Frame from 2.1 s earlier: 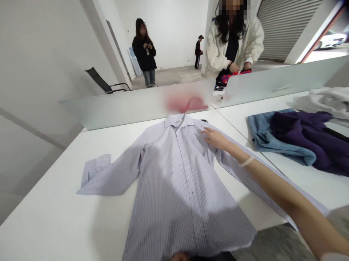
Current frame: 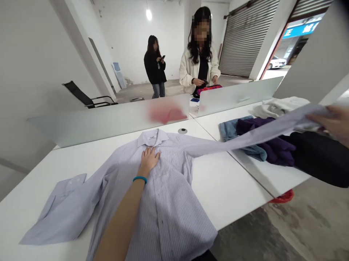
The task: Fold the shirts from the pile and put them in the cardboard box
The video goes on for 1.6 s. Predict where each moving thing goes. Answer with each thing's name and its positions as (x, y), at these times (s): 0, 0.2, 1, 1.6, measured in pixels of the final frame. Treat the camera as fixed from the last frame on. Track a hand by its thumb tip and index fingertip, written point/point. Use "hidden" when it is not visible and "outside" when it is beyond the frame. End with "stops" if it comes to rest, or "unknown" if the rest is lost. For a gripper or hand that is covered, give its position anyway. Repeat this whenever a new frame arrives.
left hand: (159, 153)/(155, 148) (160, 154)/(156, 148) (168, 179)/(166, 170) (164, 195)/(162, 181)
right hand: (306, 116)/(314, 129) outside/(313, 93) unknown

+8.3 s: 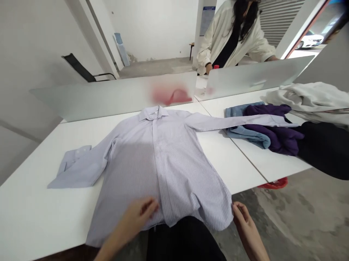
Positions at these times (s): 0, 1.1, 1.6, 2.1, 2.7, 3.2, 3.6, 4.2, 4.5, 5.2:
left hand: (157, 198)/(156, 208) (76, 217)/(77, 212) unknown
right hand: (233, 205)/(230, 203) (205, 202)/(201, 198) (165, 202)/(159, 191) (168, 199)/(162, 185) (164, 205)/(157, 191) (188, 180)/(186, 187) (202, 208)/(194, 207) (194, 200)/(191, 182) (196, 217)/(187, 198) (179, 222)/(170, 217)

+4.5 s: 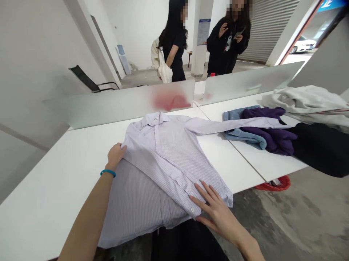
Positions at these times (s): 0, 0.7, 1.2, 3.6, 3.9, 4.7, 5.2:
lavender striped button-up shirt: (160, 167) (159, 167) (160, 166) (156, 173) (156, 175) (161, 193) (154, 153)
left hand: (126, 145)/(123, 145) (131, 137)/(131, 134) (147, 141)/(142, 135) unknown
right hand: (199, 216)/(190, 197) (182, 220)/(174, 215) (258, 155)/(256, 152) (229, 203)/(224, 192) (222, 205)/(215, 199) (252, 205)/(236, 198) (181, 128)/(177, 125)

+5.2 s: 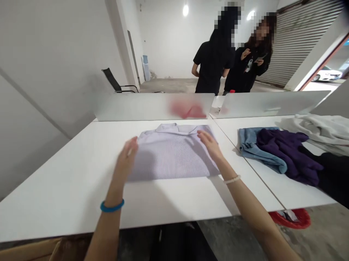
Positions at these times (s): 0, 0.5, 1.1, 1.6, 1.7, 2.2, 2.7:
lavender striped button-up shirt: (172, 154) (170, 152) (171, 152) (175, 171) stops
left hand: (139, 147)/(140, 142) (163, 163)/(161, 156) (144, 160)/(138, 152) (152, 174)/(149, 165) (165, 164)/(165, 158) (171, 147)/(170, 141) (167, 145)/(165, 138)
right hand: (201, 135)/(196, 132) (176, 161)/(175, 152) (198, 152)/(198, 145) (201, 168)/(199, 158) (190, 161)/(188, 154) (178, 147)/(176, 143) (178, 147)/(178, 140)

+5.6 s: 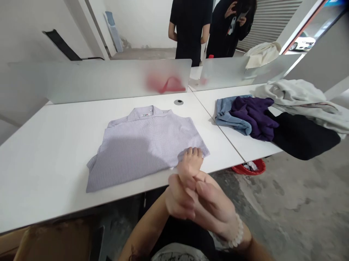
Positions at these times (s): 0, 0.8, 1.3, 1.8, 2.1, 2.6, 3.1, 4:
lavender striped button-up shirt: (147, 149) (150, 149) (152, 149) (118, 154) (116, 155) (122, 162) (141, 181) (144, 193)
left hand: (200, 156)/(200, 153) (201, 153)/(202, 152) (121, 164)/(128, 159) unknown
right hand: (196, 181)/(194, 191) (191, 164)/(194, 148) (195, 145)/(196, 142) (92, 186)/(82, 168) (99, 192)/(94, 174) (155, 180)/(136, 170) (174, 179)/(161, 163) (138, 152)/(134, 139)

